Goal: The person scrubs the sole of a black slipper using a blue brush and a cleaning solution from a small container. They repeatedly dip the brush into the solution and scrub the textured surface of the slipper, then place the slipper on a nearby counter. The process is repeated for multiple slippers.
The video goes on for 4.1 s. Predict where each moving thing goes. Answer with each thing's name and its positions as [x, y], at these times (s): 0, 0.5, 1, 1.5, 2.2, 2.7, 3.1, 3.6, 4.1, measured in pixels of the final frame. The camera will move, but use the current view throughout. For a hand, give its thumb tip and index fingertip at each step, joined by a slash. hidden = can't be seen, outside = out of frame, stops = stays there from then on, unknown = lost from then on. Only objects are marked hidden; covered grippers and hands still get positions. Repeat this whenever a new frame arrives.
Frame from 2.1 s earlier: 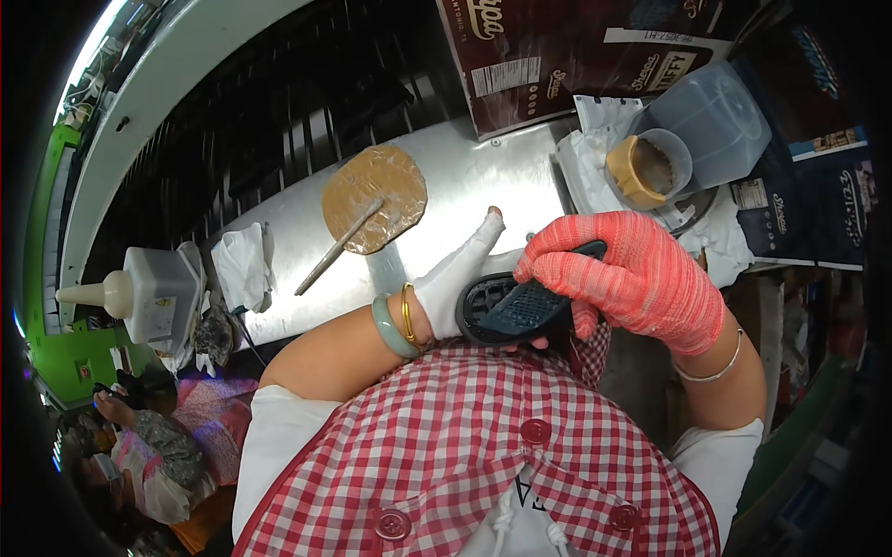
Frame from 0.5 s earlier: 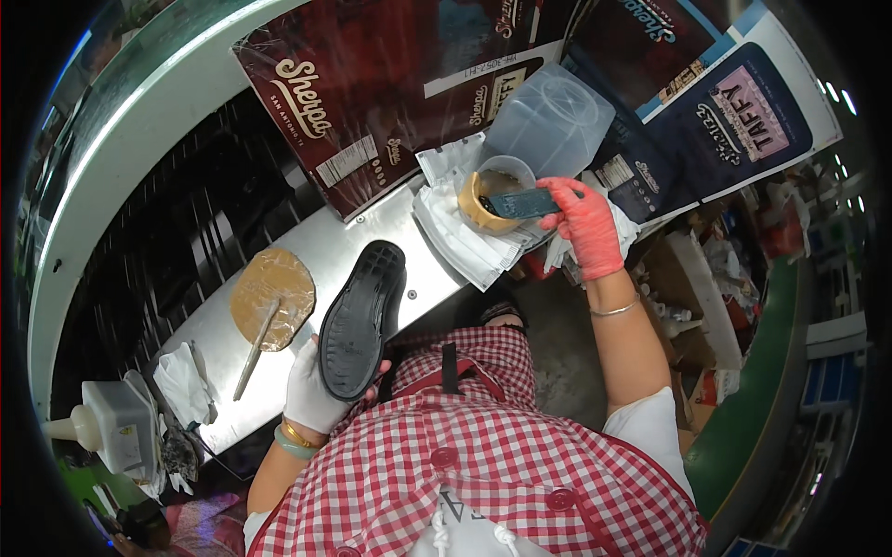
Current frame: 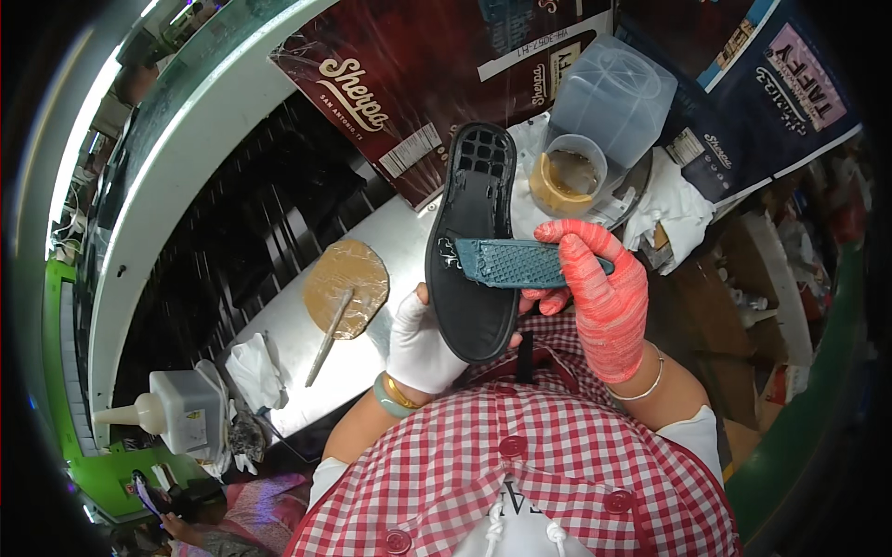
blue brush: [527, 265] [552, 226] [554, 243] [530, 302] [452, 337] [402, 317] [426, 302] [487, 288] [452, 328]
black slipper sole: [472, 242] [484, 253] [489, 262] [489, 260] [470, 302] [436, 325] [425, 314] [435, 317] [433, 322]
left hand: [419, 286]/[481, 255] [438, 318]/[495, 268] [438, 315]/[498, 279] [427, 288]/[488, 271] [406, 287]/[470, 292] [408, 305]/[438, 312] [377, 283]/[403, 305] [385, 278]/[421, 317] [393, 286]/[430, 325]
right hand: [569, 240]/[541, 236] [595, 206]/[571, 198] [593, 215]/[569, 218] [564, 274]/[543, 278] [469, 312]/[458, 313] [395, 299]/[399, 305] [421, 281]/[424, 288] [494, 266]/[491, 273] [498, 362]/[476, 339]

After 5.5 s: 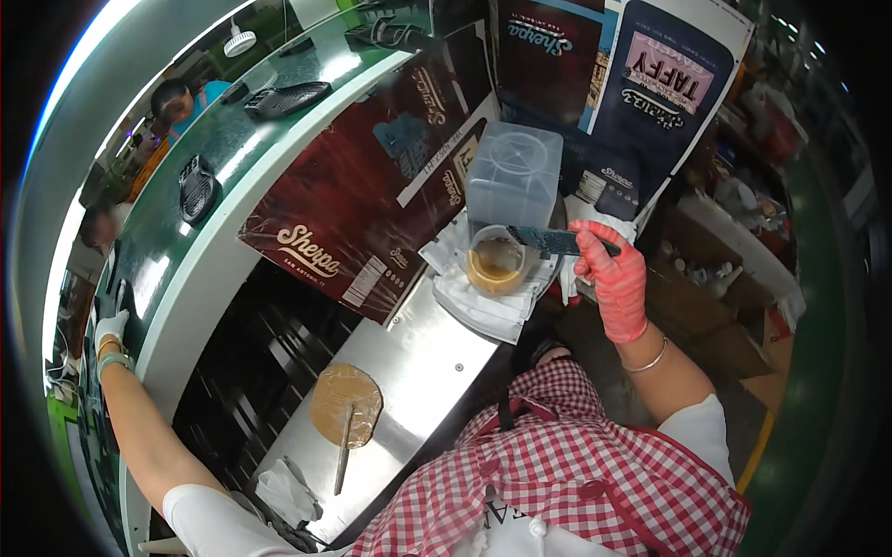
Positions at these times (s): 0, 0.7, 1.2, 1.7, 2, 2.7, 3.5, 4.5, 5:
blue brush: [555, 241] [509, 252] [514, 258] [467, 341] [471, 358] [477, 400] [437, 419] [527, 256] [515, 261]
black slipper sole: [118, 301] [336, 374] [415, 380] [428, 356] [428, 349] [441, 355] [473, 411] [378, 396] [414, 408]
left hand: [125, 313]/[110, 322] [365, 432]/[332, 389] [387, 408]/[418, 377] [368, 394]/[426, 348] [365, 386]/[425, 347] [373, 374]/[438, 339] [408, 364]/[485, 384] [345, 409]/[374, 372] [378, 431]/[415, 411]
right hand: [584, 236]/[575, 230] [513, 234]/[513, 234] [531, 234]/[525, 239] [485, 305]/[471, 312] [485, 329]/[474, 336] [487, 385]/[476, 378] [425, 407]/[431, 406] [543, 232]/[538, 235] [527, 236]/[522, 241]

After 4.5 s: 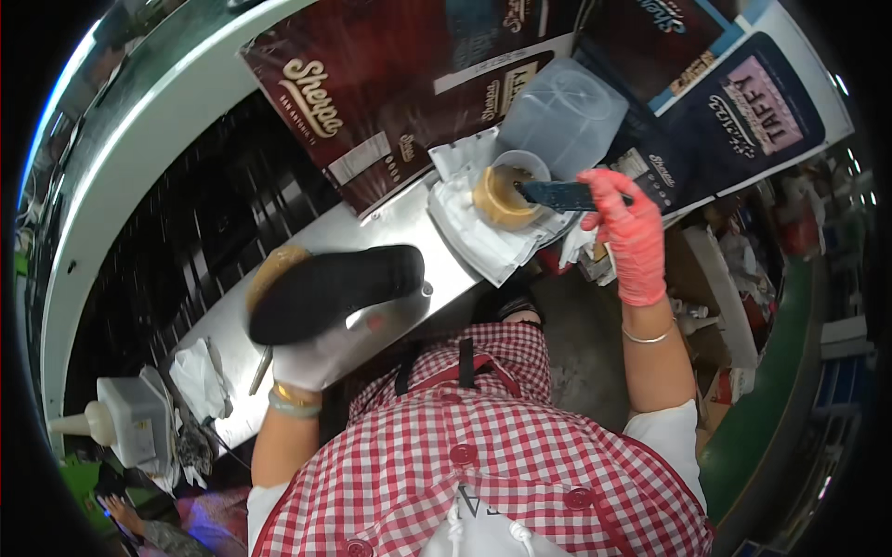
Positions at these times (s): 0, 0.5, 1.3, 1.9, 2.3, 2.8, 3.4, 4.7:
blue brush: [566, 196] [543, 199] [478, 254] [502, 241] [472, 304] [438, 335] [362, 323] [415, 290]
black slipper sole: [339, 290] [371, 317] [426, 253] [438, 265] [433, 260] [437, 279] [399, 328] [368, 314]
left hand: [295, 293]/[343, 260] [322, 331]/[370, 321] [374, 294]/[436, 262] [387, 318]/[449, 281] [372, 289]/[431, 268] [387, 293]/[434, 278] [369, 301]/[404, 309] [327, 285]/[341, 298]
right hand: [597, 180]/[585, 182] [567, 179]/[557, 183] [523, 239]/[498, 229] [546, 218]/[520, 219] [506, 280]/[485, 281] [463, 309]/[447, 308] [359, 300]/[364, 307] [424, 273]/[420, 280]

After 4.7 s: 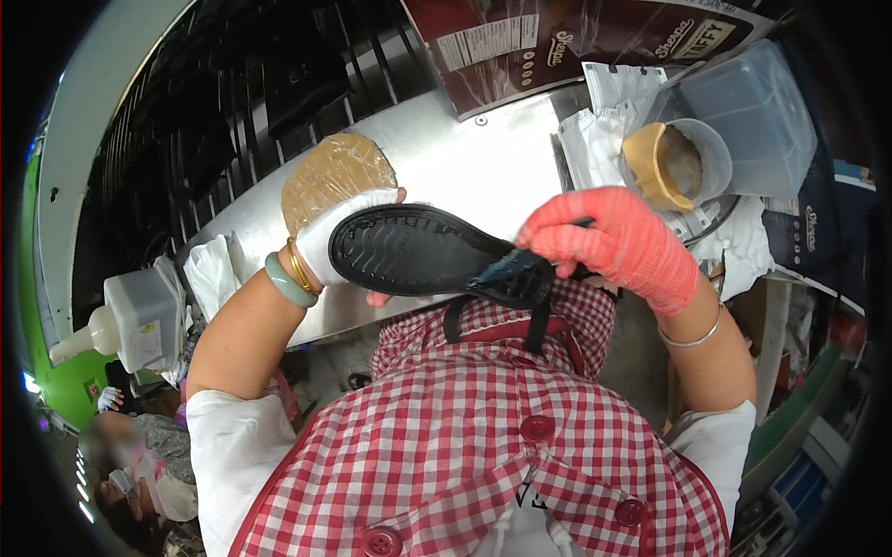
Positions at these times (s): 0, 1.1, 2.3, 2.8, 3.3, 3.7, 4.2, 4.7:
blue brush: [521, 260] [753, 317] [729, 213] [708, 188] [705, 192] [606, 282] [571, 326] [554, 376]
black slipper sole: [439, 255] [436, 303] hidden hidden hidden hidden hidden hidden
black slipper sole: hidden hidden hidden [441, 219] [473, 228] [498, 220] [514, 208] [533, 236]
left hand: [392, 203]/[407, 225] [308, 340]/[416, 264] unknown
right hand: [543, 244]/[530, 244] [742, 421]/[766, 366] [762, 223]/[749, 204] [740, 185]/[725, 175] [744, 196]/[727, 186] [685, 258]/[645, 240] [620, 311]/[597, 293] [585, 366]/[574, 345]

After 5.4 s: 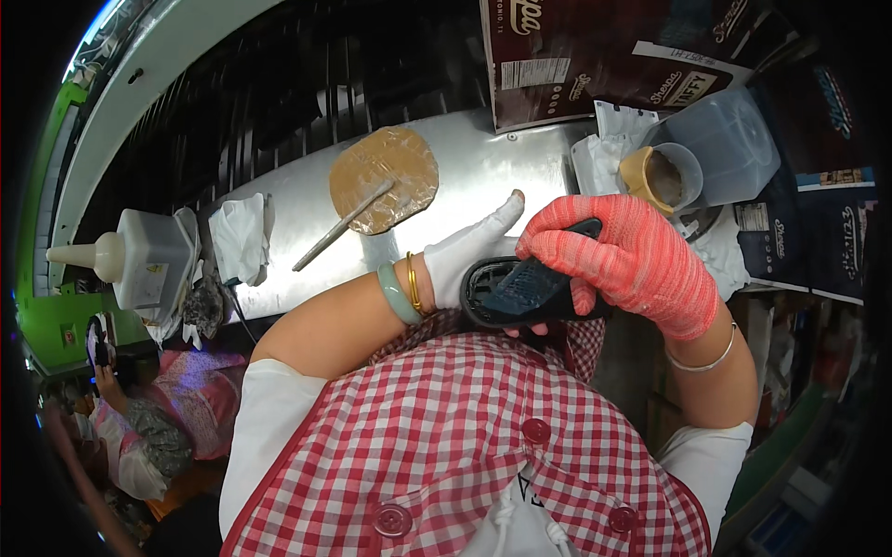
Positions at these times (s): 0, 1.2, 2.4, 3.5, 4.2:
blue brush: [532, 280] [710, 207] [617, 247] [646, 244] [643, 246]
black slipper sole: [539, 294] [479, 187] [571, 191] [569, 211] [569, 202]
left hand: [512, 191]/[569, 265] [428, 199]/[469, 177] [512, 222]/[565, 222] [511, 252]/[558, 250] [494, 219]/[554, 235]
right hand: [545, 258]/[533, 253] [748, 207]/[730, 200] [665, 246]/[639, 230] [687, 236]/[662, 227] [685, 244]/[660, 232]

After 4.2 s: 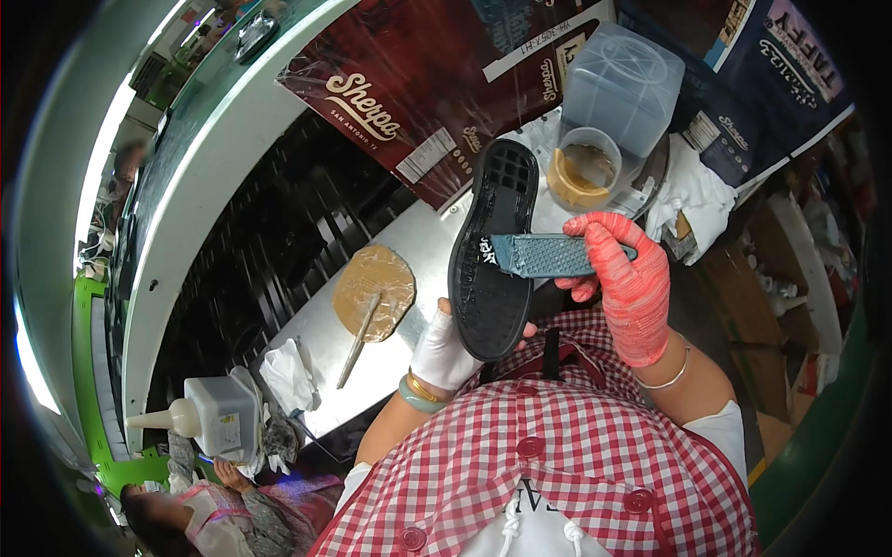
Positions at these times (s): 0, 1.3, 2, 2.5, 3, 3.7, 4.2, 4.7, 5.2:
blue brush: [555, 255] [404, 323] [425, 301] [438, 286] [432, 326] [561, 210] [505, 240] [382, 267] [392, 283]
black slipper sole: [495, 249] [438, 318] [431, 310] [433, 312] [432, 317] [282, 316] [241, 274] [313, 267] [319, 266]
left hand: [433, 298]/[505, 279] [396, 308]/[427, 303] [397, 316]/[408, 298] [383, 291]/[416, 305] [366, 311]/[400, 302] [269, 407]/[306, 313] [279, 393]/[271, 261] [360, 374]/[339, 264] [366, 363]/[339, 265]
right hand: [592, 229]/[568, 232] [398, 296]/[407, 307] [418, 280]/[426, 287] [466, 277]/[456, 272] [487, 356]/[462, 325] [592, 204]/[586, 173] [573, 174]/[544, 170] [390, 255]/[394, 224] [386, 265]/[401, 243]

